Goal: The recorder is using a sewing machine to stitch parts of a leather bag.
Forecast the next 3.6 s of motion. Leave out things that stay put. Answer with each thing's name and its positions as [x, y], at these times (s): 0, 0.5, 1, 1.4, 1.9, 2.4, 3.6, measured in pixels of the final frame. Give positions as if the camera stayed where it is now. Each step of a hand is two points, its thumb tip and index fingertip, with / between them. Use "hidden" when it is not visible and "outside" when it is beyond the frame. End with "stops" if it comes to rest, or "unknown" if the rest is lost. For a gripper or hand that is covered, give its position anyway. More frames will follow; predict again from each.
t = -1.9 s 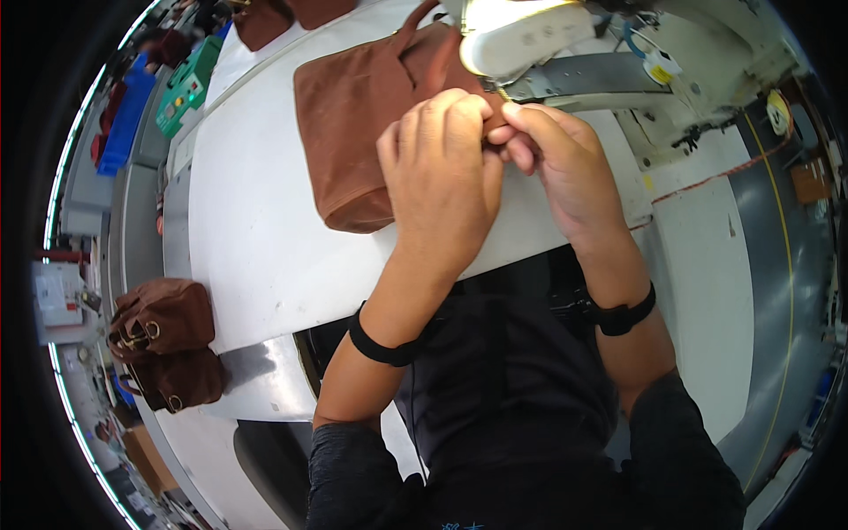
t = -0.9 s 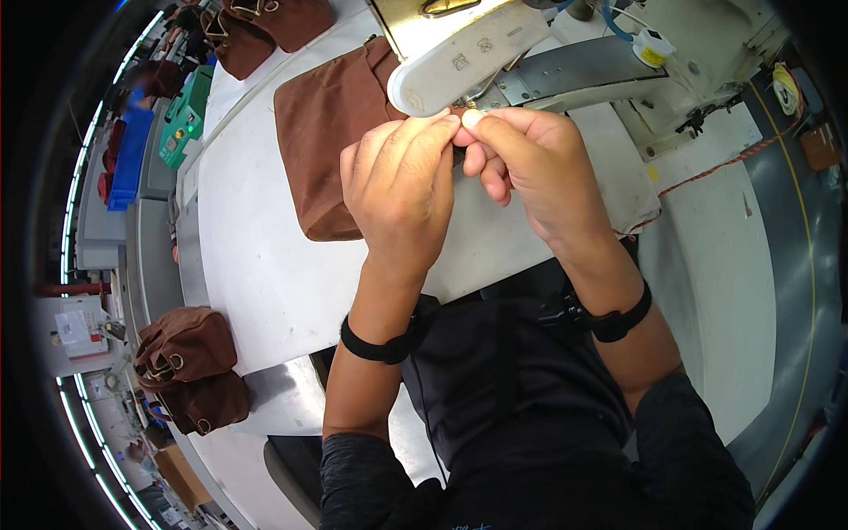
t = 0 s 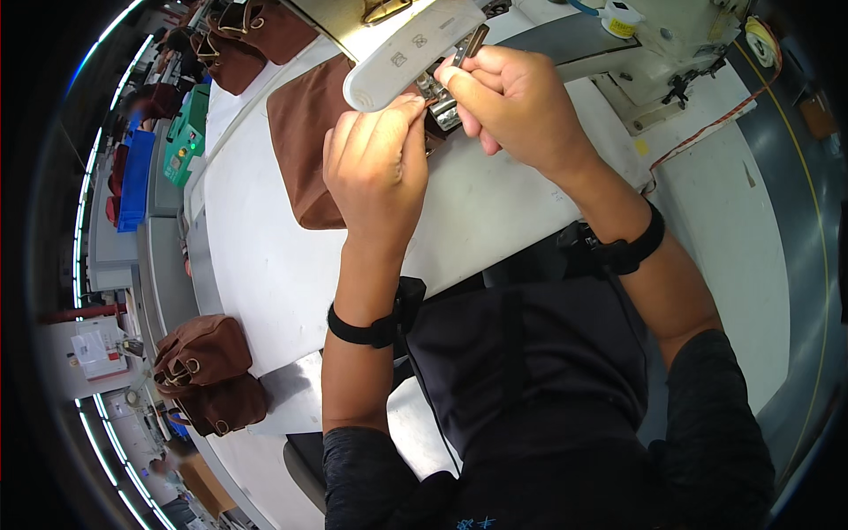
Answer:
brown leather bag: [318, 139] [318, 144] [362, 185] [406, 231] [413, 244] [370, 208] [416, 246]
left hand: [414, 118]/[418, 107] [421, 113]/[419, 103] [373, 256]/[357, 245] [420, 112]/[424, 107] [412, 118]/[434, 117] [414, 117]/[418, 87] [419, 115]/[440, 118]

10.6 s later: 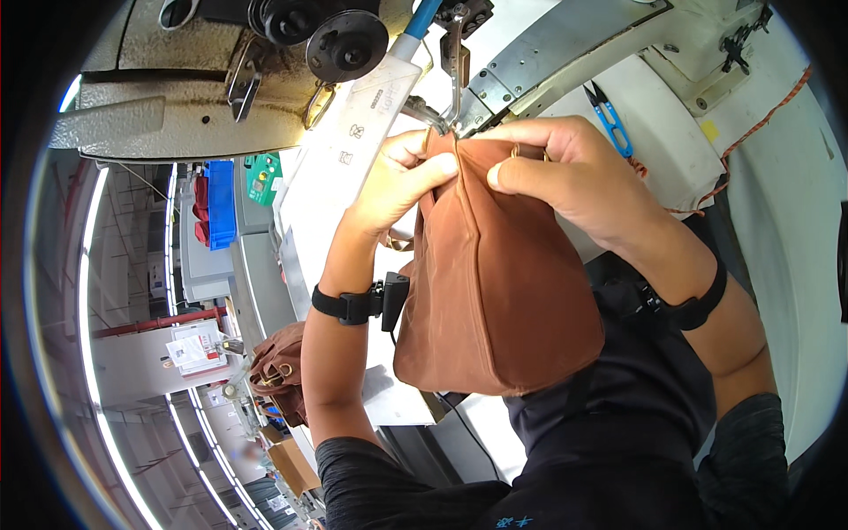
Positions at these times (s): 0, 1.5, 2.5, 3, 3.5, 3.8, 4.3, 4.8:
brown leather bag: [493, 272] [495, 257] [506, 248] [499, 247] [441, 229] [430, 198] [396, 195] [380, 195]
left hand: [454, 161]/[461, 156] [470, 143]/[464, 146] [457, 134]/[444, 139] [435, 138]/[431, 129] [426, 257]/[411, 166] [458, 218]/[414, 147] [458, 207]/[443, 143] [461, 198]/[452, 141]
right hand: [492, 172]/[462, 161] [486, 125]/[487, 107] [490, 108]/[499, 108] [478, 102]/[492, 99] [484, 171]/[482, 169] [467, 183]/[471, 169] [486, 177]/[469, 153] [465, 133]/[479, 153]

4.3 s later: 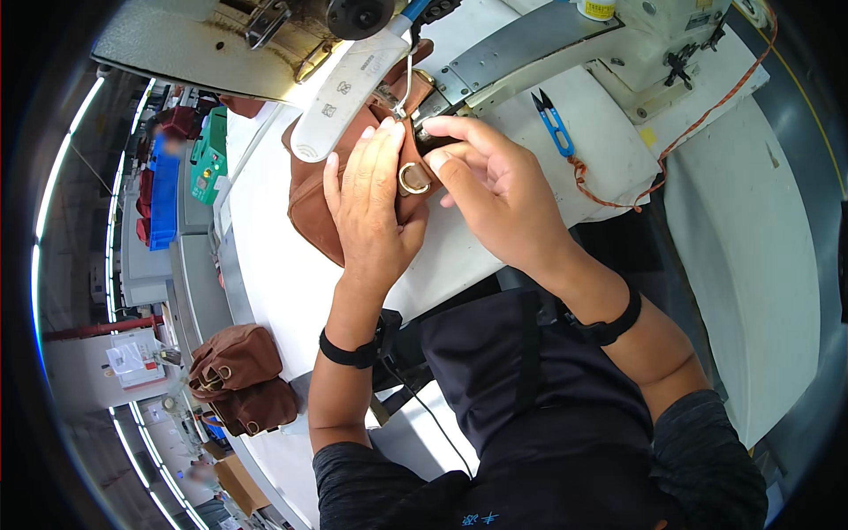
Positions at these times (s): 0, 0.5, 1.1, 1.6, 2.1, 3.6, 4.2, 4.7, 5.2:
brown leather bag: [347, 179] [331, 181] [333, 186] [341, 188] [341, 185] [332, 181] [324, 171] [344, 173] [328, 152]
left hand: [403, 199]/[397, 132] [407, 189]/[407, 130] [418, 194]/[408, 130] [443, 197]/[412, 133] [446, 175]/[409, 127] [406, 138]/[401, 146] [399, 151]/[390, 135] [448, 192]/[417, 143] [434, 178]/[408, 127]
right hand: [438, 162]/[422, 141] [423, 117]/[432, 141] [437, 145]/[421, 155] [441, 138]/[430, 156] [443, 141]/[435, 155] [433, 135]/[432, 160] [444, 163]/[437, 148] [446, 161]/[429, 150] [427, 123]/[424, 133]

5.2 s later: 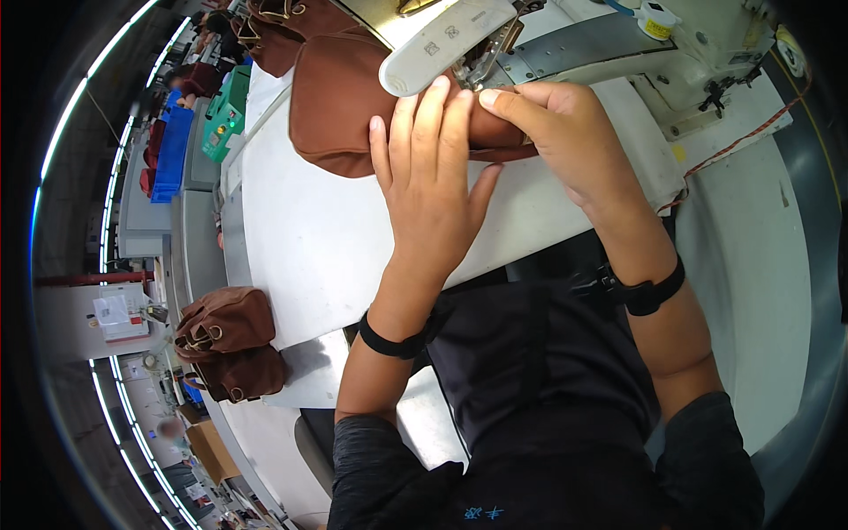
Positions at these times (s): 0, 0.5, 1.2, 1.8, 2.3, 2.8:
left hand: [478, 156]/[468, 98] [462, 135]/[470, 99] [457, 142]/[470, 101] [473, 146]/[474, 99] [466, 143]/[480, 96] [462, 140]/[482, 94]
right hand: [487, 99]/[477, 109] [504, 80]/[500, 79] [506, 72]/[481, 78] [502, 85]/[501, 83] [504, 84]/[503, 85] [529, 71]/[530, 64]

